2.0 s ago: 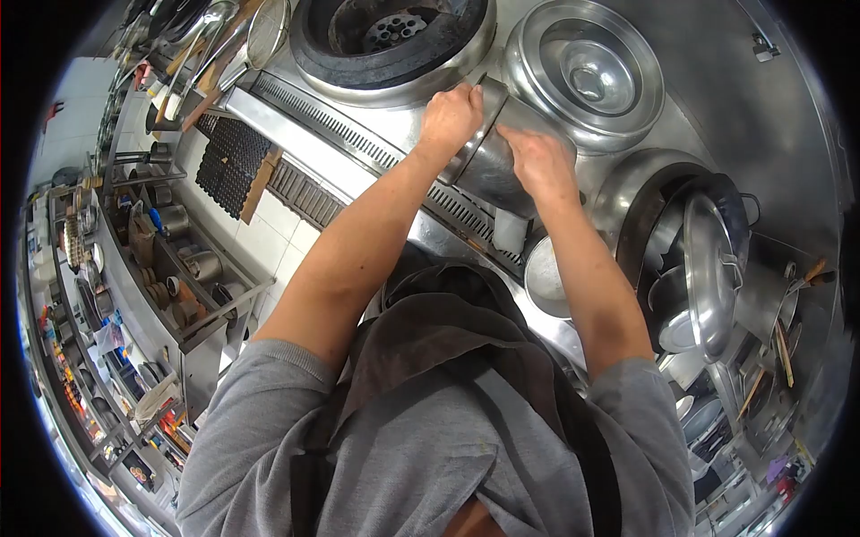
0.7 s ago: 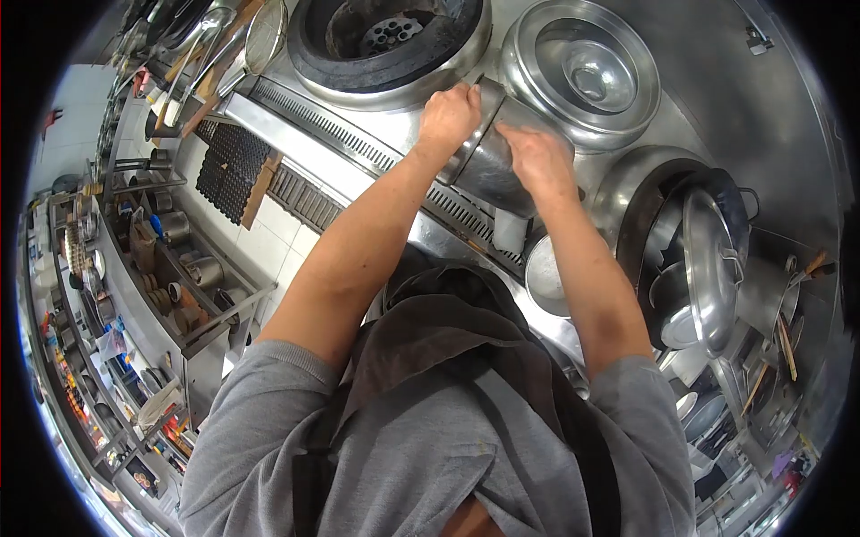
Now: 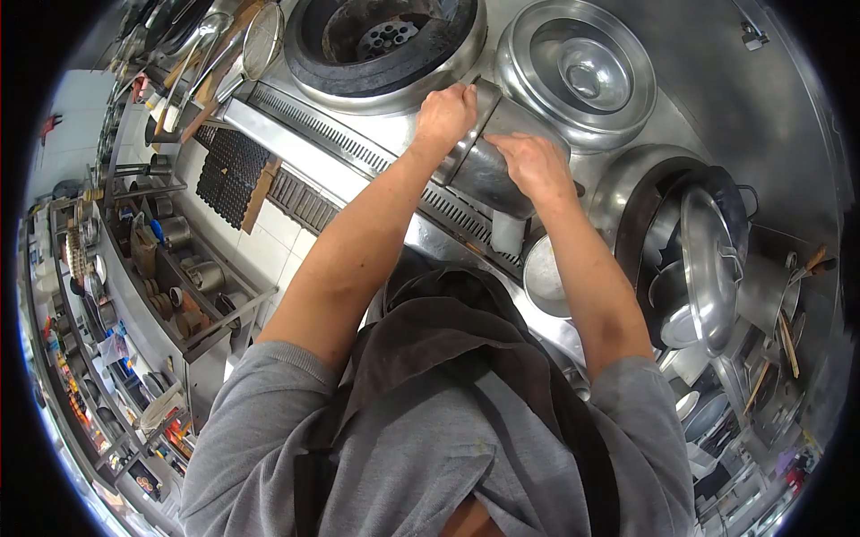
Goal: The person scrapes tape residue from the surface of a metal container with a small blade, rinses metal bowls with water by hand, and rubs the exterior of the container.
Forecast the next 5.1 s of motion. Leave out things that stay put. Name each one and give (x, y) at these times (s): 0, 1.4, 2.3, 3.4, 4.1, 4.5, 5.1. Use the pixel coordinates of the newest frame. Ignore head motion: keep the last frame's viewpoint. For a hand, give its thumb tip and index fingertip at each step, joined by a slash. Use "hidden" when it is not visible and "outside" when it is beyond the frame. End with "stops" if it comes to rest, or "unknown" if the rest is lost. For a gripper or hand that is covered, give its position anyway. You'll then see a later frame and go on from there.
left hand: (472, 87)/(463, 98) (474, 84)/(467, 93) (481, 80)/(477, 88) (469, 108)/(460, 121) (478, 94)/(469, 109) (482, 90)/(471, 102) (484, 87)/(473, 101)
right hand: (502, 147)/(491, 138) (514, 153)/(494, 133) (502, 183)/(491, 167) (507, 158)/(497, 139) (527, 163)/(510, 143) (511, 177)/(494, 157) (519, 163)/(502, 144)

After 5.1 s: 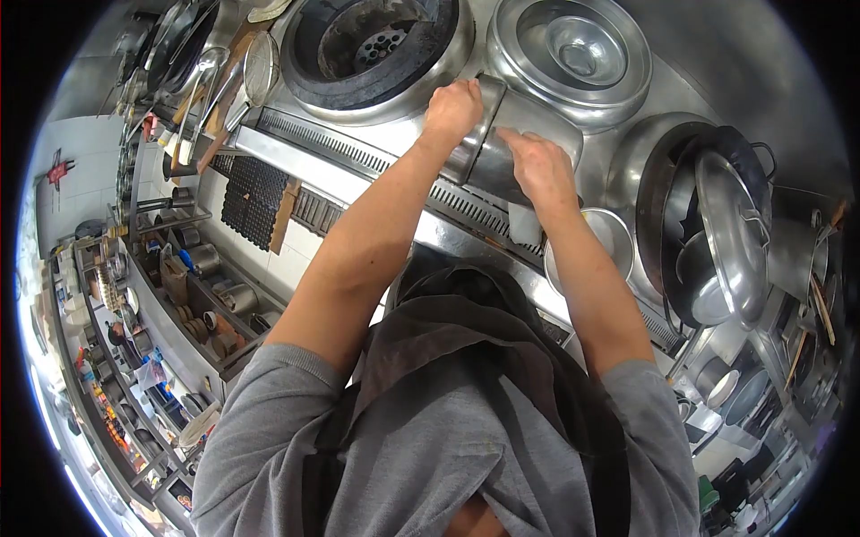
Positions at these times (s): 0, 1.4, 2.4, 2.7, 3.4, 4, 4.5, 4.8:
right hand: (518, 149)/(499, 132) (520, 147)/(504, 133) (520, 158)/(497, 146) (514, 156)/(500, 146) (517, 148)/(497, 135) (512, 165)/(492, 150) (512, 165)/(492, 150) (512, 178)/(487, 163)

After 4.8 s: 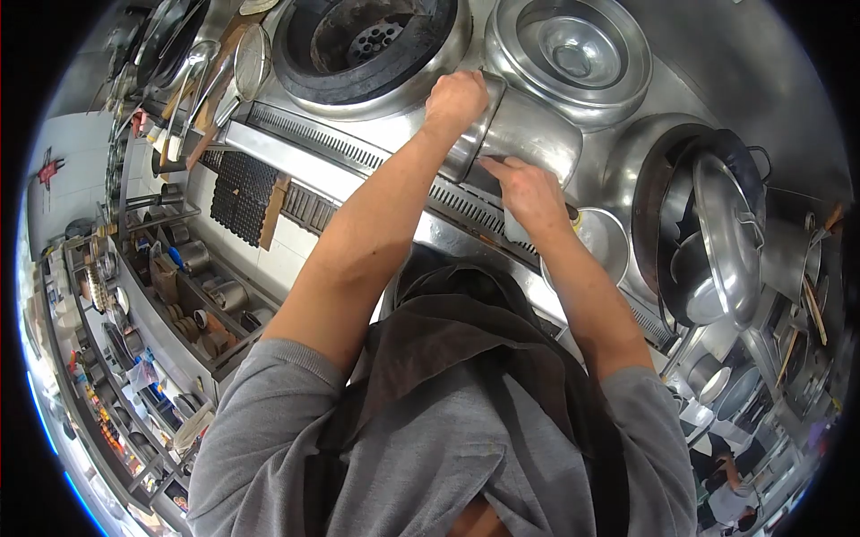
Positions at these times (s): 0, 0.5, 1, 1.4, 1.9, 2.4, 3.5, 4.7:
left hand: (477, 72)/(469, 86) (477, 72)/(469, 86) (477, 72)/(467, 85) (478, 72)/(469, 86) (478, 72)/(468, 85) (479, 71)/(468, 85) (478, 72)/(469, 85) (460, 106)/(455, 119)
right hand: (511, 178)/(486, 162) (514, 162)/(493, 147) (515, 159)/(494, 143) (511, 162)/(492, 149) (513, 166)/(491, 148) (508, 170)/(488, 157) (529, 131)/(504, 114) (506, 152)/(492, 139)

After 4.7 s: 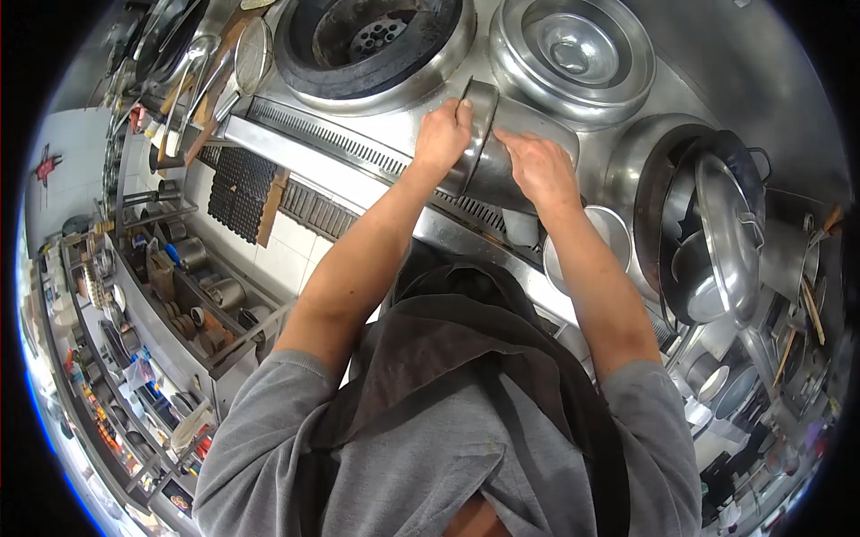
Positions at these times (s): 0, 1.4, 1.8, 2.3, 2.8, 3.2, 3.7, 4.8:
left hand: (467, 101)/(461, 115) (473, 76)/(468, 89) stops

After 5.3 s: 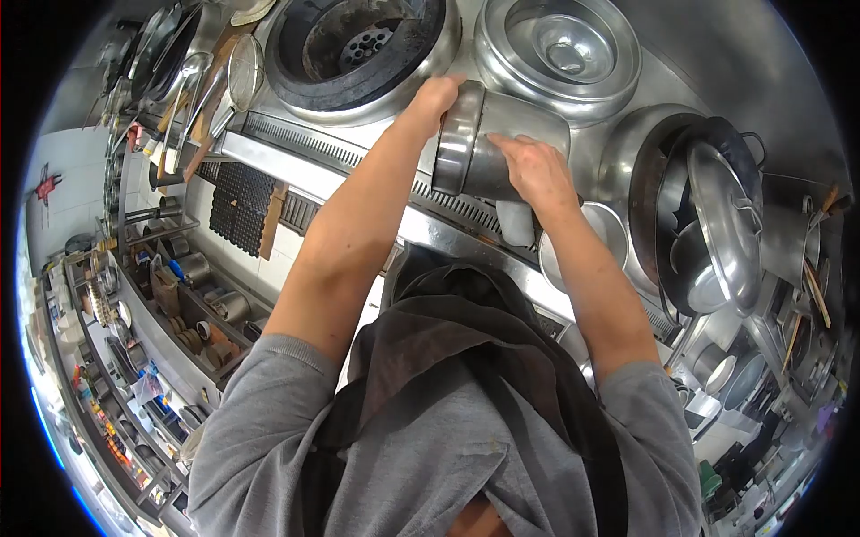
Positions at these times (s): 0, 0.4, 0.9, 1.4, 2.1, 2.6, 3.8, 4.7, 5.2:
small black-handled knife: hidden (567, 206) (570, 198) (569, 201) (576, 185) (580, 173) (585, 159) (559, 211) (568, 207)
left hand: (463, 80)/(467, 90) (455, 87)/(452, 99) (459, 80)/(454, 91) (458, 79)/(453, 90) (462, 77)/(455, 85) (462, 78)/(455, 88) (459, 81)/(453, 93) (463, 74)/(456, 82) (460, 77)/(452, 82)
right hand: (515, 153)/(494, 137) (501, 167)/(484, 153) (507, 160)/(485, 144) (507, 170)/(481, 154) (506, 149)/(490, 138) (507, 135)/(492, 129) (508, 127)/(494, 121) (498, 178)/(478, 163) (508, 173)/(487, 157)

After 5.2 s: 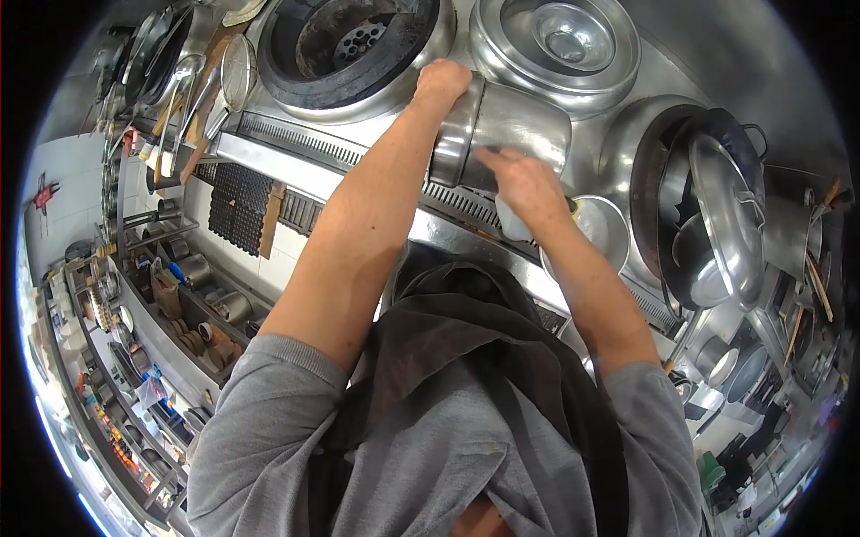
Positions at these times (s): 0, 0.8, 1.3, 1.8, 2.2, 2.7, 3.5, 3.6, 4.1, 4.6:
cylindrical steel container: (499, 136) (505, 138) (510, 136) (510, 136) (503, 134) (485, 76) (482, 52) (464, 50) (442, 56) (432, 42)
small black-handled knife: (568, 203) (526, 163) (536, 193) (535, 216) (581, 179) (563, 142) (565, 158) stops
small steel bowl: (572, 36) (572, 36) (572, 36) (572, 36) (572, 36) (572, 36) (570, 36) (572, 41) (561, 47) (554, 44)
left hand: (455, 71)/(447, 76) (458, 73)/(447, 78) (527, 152)/(525, 155) (377, 140)/(368, 120) (434, 117)/(439, 124) (408, 102)/(410, 118) (407, 109)/(405, 125) (406, 111)/(404, 127) (406, 118)/(403, 133) (418, 82)/(414, 90)
right hand: (506, 168)/(484, 152) (531, 166)/(522, 152) (531, 160)/(529, 160) (526, 183)/(523, 179) (575, 142)/(570, 139) (565, 134)/(567, 133) (597, 31)/(603, 9) (591, 27)/(589, 3) (575, 34)/(578, 20) (578, 32)/(584, 31)

